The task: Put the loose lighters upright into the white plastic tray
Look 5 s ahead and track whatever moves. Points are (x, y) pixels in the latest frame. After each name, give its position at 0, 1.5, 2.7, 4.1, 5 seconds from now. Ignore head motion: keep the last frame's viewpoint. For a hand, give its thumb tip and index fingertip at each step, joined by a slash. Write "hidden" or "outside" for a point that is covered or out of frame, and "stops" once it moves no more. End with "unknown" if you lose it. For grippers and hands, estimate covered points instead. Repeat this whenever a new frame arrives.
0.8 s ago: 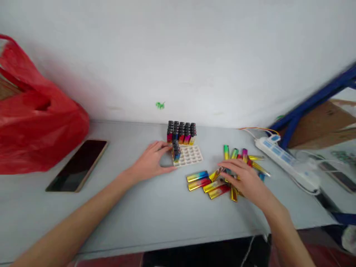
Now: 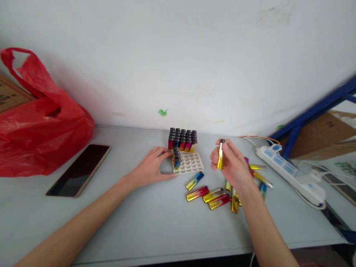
white plastic tray: (188, 162) (188, 162) (188, 162) (185, 166) (186, 170)
silver-gold lighter: (221, 154) (195, 158) (177, 166) (171, 170) (171, 170)
blue-gold lighter: (195, 181) (195, 181) (195, 181) (198, 151) (200, 161)
left hand: (176, 175)/(175, 157) (177, 176)/(175, 158) (177, 175)/(176, 157) (176, 176)/(174, 158) (175, 179)/(170, 166)
right hand: (221, 144)/(217, 145) (187, 159)/(190, 166) (177, 170)/(183, 173) (189, 146)/(192, 160) (191, 157)/(197, 168)

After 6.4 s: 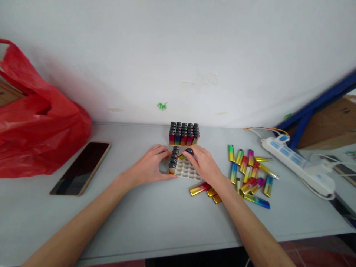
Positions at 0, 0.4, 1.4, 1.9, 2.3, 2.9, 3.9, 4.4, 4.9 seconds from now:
red-gold lighter: (200, 189) (200, 189) (204, 161) (194, 144) (200, 152) (204, 156) (199, 153) (188, 154) (182, 152)
right hand: (182, 153)/(184, 156) (186, 157)/(187, 153) (209, 160)/(211, 153) (197, 145)/(197, 140) (206, 141)/(200, 145) (194, 152)/(205, 166) (193, 152)/(192, 156) (189, 155)/(187, 156) (183, 156)/(186, 158)

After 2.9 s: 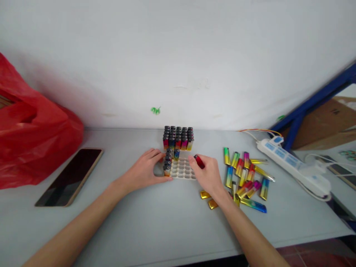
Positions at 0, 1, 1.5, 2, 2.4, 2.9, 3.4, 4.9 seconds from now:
red-gold lighter: (199, 161) (193, 158) (182, 159) (176, 157) stops
green-gold lighter: (226, 156) (226, 156) (226, 156) (226, 156) (227, 152) (212, 151) (202, 157) (187, 166)
right hand: (189, 157)/(200, 171) (187, 157)/(187, 161) (183, 160)/(182, 161) (178, 161)/(181, 163) (225, 151)/(230, 146) (208, 153)/(208, 148) (196, 150)/(197, 152) (186, 161)/(189, 165)

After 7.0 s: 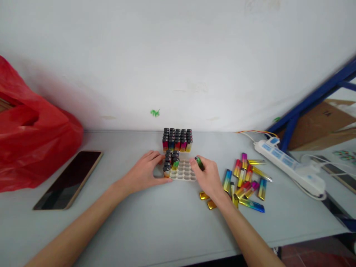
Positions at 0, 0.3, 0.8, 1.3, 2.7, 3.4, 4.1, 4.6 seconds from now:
green-gold lighter: (200, 163) (199, 164) (184, 173) (175, 167) stops
blue-gold lighter: (227, 180) (227, 180) (227, 180) (227, 180) (199, 157) (196, 167) (186, 177) (175, 174)
right hand: (190, 159)/(199, 172) (190, 160)/(196, 171) (184, 165)/(185, 171) (173, 173)/(179, 174) (196, 156)/(196, 161) (188, 163)/(198, 176) (184, 171)/(193, 179) (174, 177)/(178, 177)

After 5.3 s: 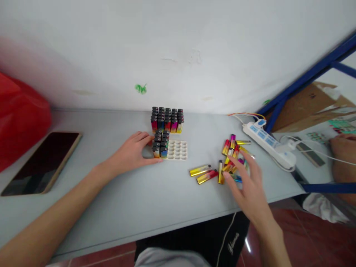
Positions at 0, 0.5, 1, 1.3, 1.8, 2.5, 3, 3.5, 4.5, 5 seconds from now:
white plastic tray: (172, 150) (172, 150) (172, 150) (172, 150) (172, 150) (172, 150) (172, 150) (172, 150) (172, 150) (168, 157)
silver-gold lighter: (243, 142) (243, 142) (243, 142) (243, 142) (243, 142) (225, 112) (183, 131) (185, 138) (180, 141) (169, 141)
red-gold lighter: (226, 147) (218, 143) (210, 140) (206, 138) (196, 135) stops
red-gold lighter: (207, 177) (206, 153) (205, 152) (198, 155) (193, 155) stops
magenta-gold lighter: (233, 141) (235, 137) (222, 135) (210, 136) (203, 136) stops
magenta-gold lighter: (239, 162) (244, 154) (239, 156) (235, 158) (229, 160) stops
blue-gold lighter: (236, 178) (236, 178) (232, 169) (233, 170) (236, 174) stops
red-gold lighter: (229, 166) (225, 161) (221, 157) (209, 161) (205, 156) stops
silver-gold lighter: (221, 172) (222, 170) (222, 169) (221, 171) (217, 165) stops
right hand: (227, 172)/(228, 157) (208, 156)/(213, 144) (221, 141)/(223, 131) (205, 143)/(213, 130) (229, 134)/(226, 125) (229, 112)/(229, 111) (176, 130)/(181, 142) (178, 138)/(185, 151) (177, 137)/(180, 146) (172, 141)/(177, 148)

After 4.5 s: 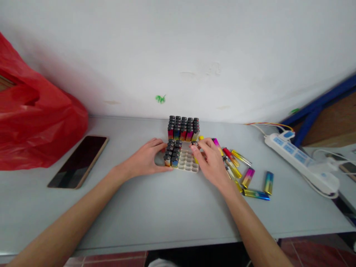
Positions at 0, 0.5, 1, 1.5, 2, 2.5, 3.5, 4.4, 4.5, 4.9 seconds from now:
silver-gold lighter: (196, 152) (186, 151) stops
red-gold lighter: (211, 145) (211, 145) (212, 146) (212, 147) (216, 140) (203, 152) hidden (187, 154) (183, 153) (183, 153)
right hand: (192, 147)/(194, 155) (187, 150)/(191, 157) (199, 147)/(197, 145) (212, 142)/(212, 140) (213, 137)/(211, 136) (201, 136)/(205, 160) unknown

